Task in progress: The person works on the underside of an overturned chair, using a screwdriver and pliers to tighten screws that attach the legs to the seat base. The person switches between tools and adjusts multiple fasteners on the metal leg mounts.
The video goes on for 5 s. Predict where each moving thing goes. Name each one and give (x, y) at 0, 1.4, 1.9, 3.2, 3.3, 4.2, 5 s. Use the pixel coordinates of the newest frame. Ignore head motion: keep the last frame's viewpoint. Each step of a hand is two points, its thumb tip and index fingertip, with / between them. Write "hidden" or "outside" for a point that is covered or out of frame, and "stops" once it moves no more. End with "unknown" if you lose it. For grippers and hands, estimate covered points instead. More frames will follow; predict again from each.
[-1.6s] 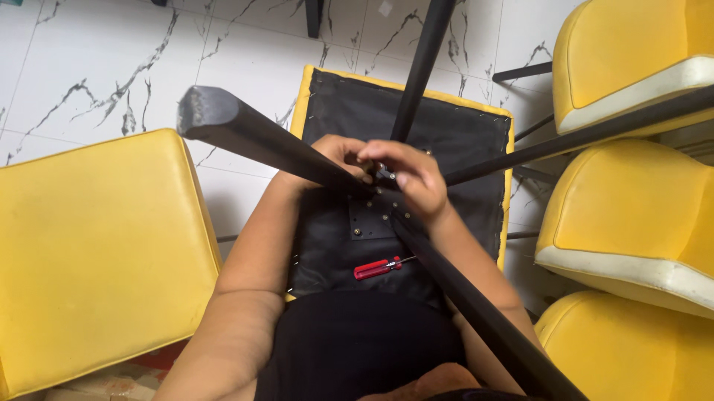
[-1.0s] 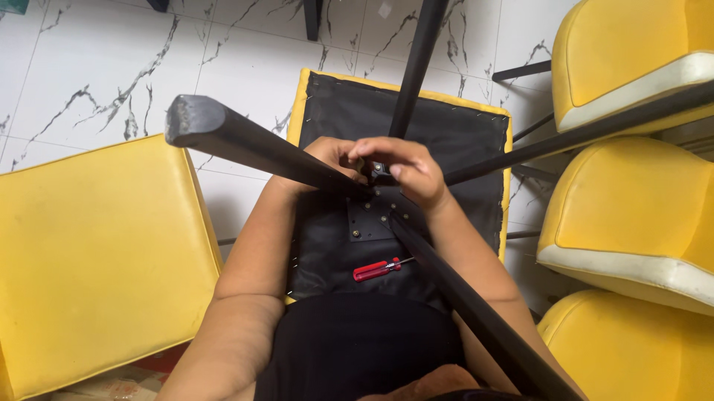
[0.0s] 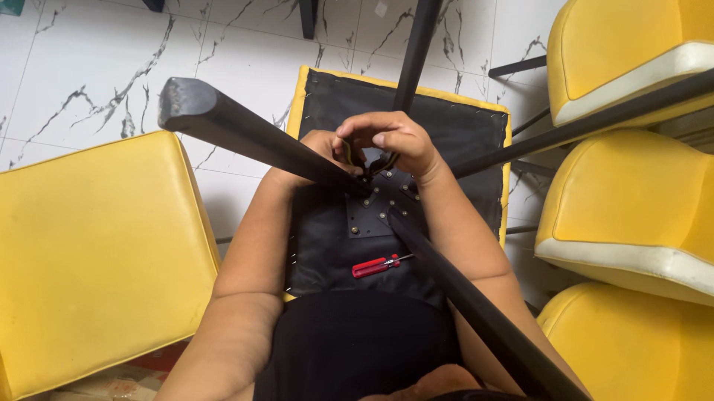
left hand: (356, 175)/(342, 168) (351, 167)/(359, 155) (352, 171)/(359, 162) (354, 177)/(359, 169) (349, 176)/(346, 170) (343, 167)/(353, 162) (346, 167)/(348, 171)
right hand: (382, 141)/(349, 134) (369, 142)/(337, 124) (379, 160)/(351, 135) (380, 168)/(353, 145) (371, 151)/(340, 134) (367, 147)/(335, 137) (376, 156)/(342, 143)

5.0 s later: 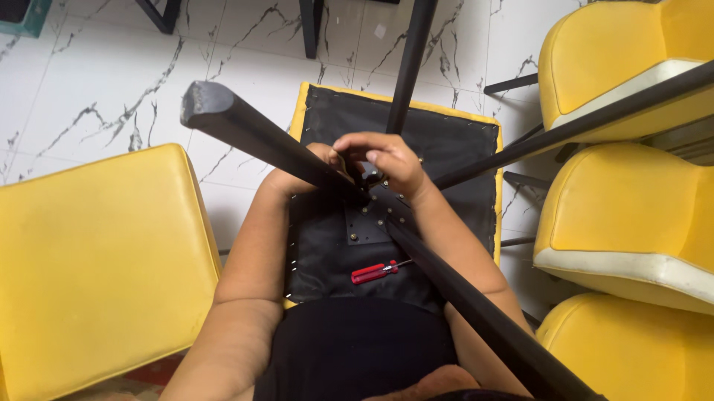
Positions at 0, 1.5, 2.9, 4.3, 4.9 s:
left hand: (345, 173)/(347, 177) (347, 180)/(357, 177) (354, 178)/(360, 174) (355, 178)/(363, 172) (358, 181)/(368, 169)
right hand: (373, 159)/(341, 147) (384, 172)/(355, 156) (392, 176)/(363, 158) (393, 166)/(362, 150) (396, 174)/(366, 157)

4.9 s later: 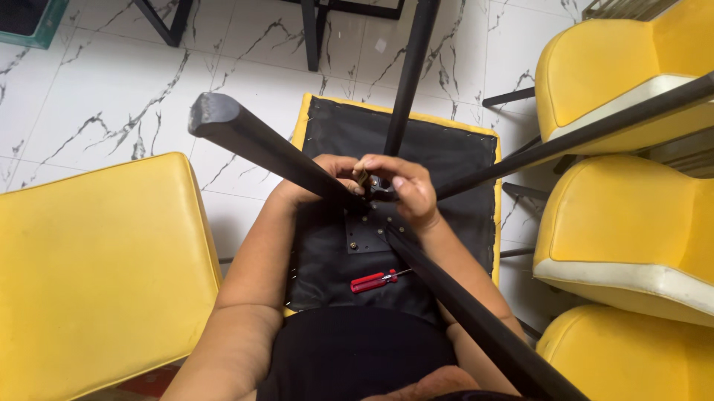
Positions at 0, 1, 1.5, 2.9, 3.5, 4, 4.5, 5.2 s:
black and yellow pliers: (374, 184) (365, 177) (372, 182) (364, 174) (383, 182) (381, 180) (368, 172) (364, 176)
right hand: (397, 182)/(368, 165) (375, 142)/(344, 139) (397, 175)/(366, 160) (371, 141)/(342, 134) (410, 180)/(380, 163) (409, 169)/(377, 157) (378, 134)/(345, 133) (379, 138)/(346, 138)

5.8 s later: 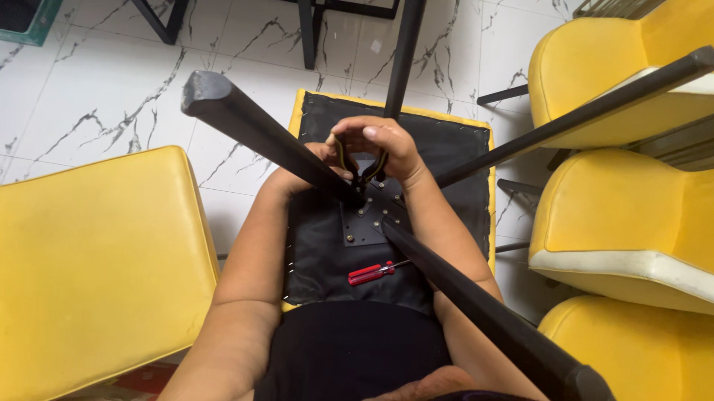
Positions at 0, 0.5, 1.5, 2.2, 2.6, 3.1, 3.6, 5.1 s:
black and yellow pliers: (360, 167) (364, 174) (376, 148) (375, 148) (380, 146) (384, 155) (389, 165) (372, 146)
left hand: (348, 179)/(353, 170) (354, 180)/(360, 171) (369, 154)/(376, 141) (369, 156)/(372, 147) (371, 158)/(374, 149) (374, 160)/(380, 150) (377, 165)/(383, 154) (372, 151)/(377, 132)
right hand: (372, 131)/(341, 131) (387, 157)/(361, 141) (388, 134)/(384, 104) (381, 125)/(364, 91) (400, 124)/(369, 110) (411, 134)/(381, 115) (420, 148)/(400, 136) (385, 136)/(372, 98)

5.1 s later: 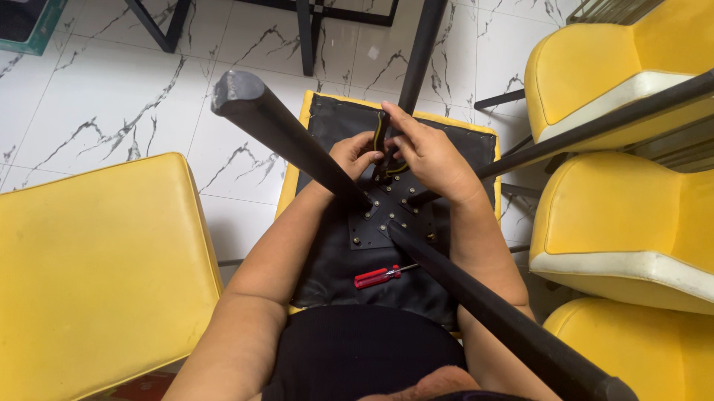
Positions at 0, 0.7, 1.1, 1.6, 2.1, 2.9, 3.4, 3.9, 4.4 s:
left hand: (381, 155)/(386, 137) (380, 159)/(385, 145) (382, 161)/(388, 145) (378, 159)/(381, 142) (375, 154)/(373, 139) (380, 156)/(379, 140) (375, 155)/(372, 134) (380, 158)/(379, 138) (381, 161)/(385, 146)
right hand: (397, 141)/(385, 103) (388, 157)/(382, 117) (397, 158)/(391, 119) (407, 145)/(385, 111) (393, 134)/(368, 102) (403, 139)/(381, 109) (390, 132)/(367, 104) (395, 141)/(377, 108) (406, 155)/(394, 119)

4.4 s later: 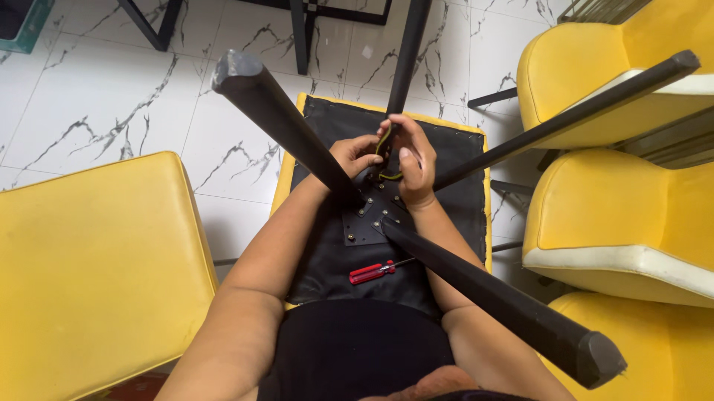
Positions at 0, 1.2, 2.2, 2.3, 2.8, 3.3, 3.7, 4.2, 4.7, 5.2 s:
black and yellow pliers: (386, 157) (384, 154) (375, 146) (378, 149) (375, 147) (383, 150) (391, 159) (377, 148) stops
left hand: (378, 159)/(383, 144) (379, 159)/(381, 141) (372, 152)/(370, 130) (374, 153)/(371, 130) (372, 152)/(367, 124) (378, 155)/(378, 138) (382, 161)/(384, 146) (373, 151)/(374, 135) (370, 149)/(370, 135) (376, 150)/(374, 126)
right hand: (402, 151)/(391, 117) (401, 147)/(386, 116) (385, 127)/(363, 100) (390, 130)/(369, 102) (385, 125)/(361, 101) (390, 138)/(377, 106) (406, 157)/(394, 122) (391, 129)/(368, 102) (378, 127)/(358, 101) (385, 126)/(362, 99)

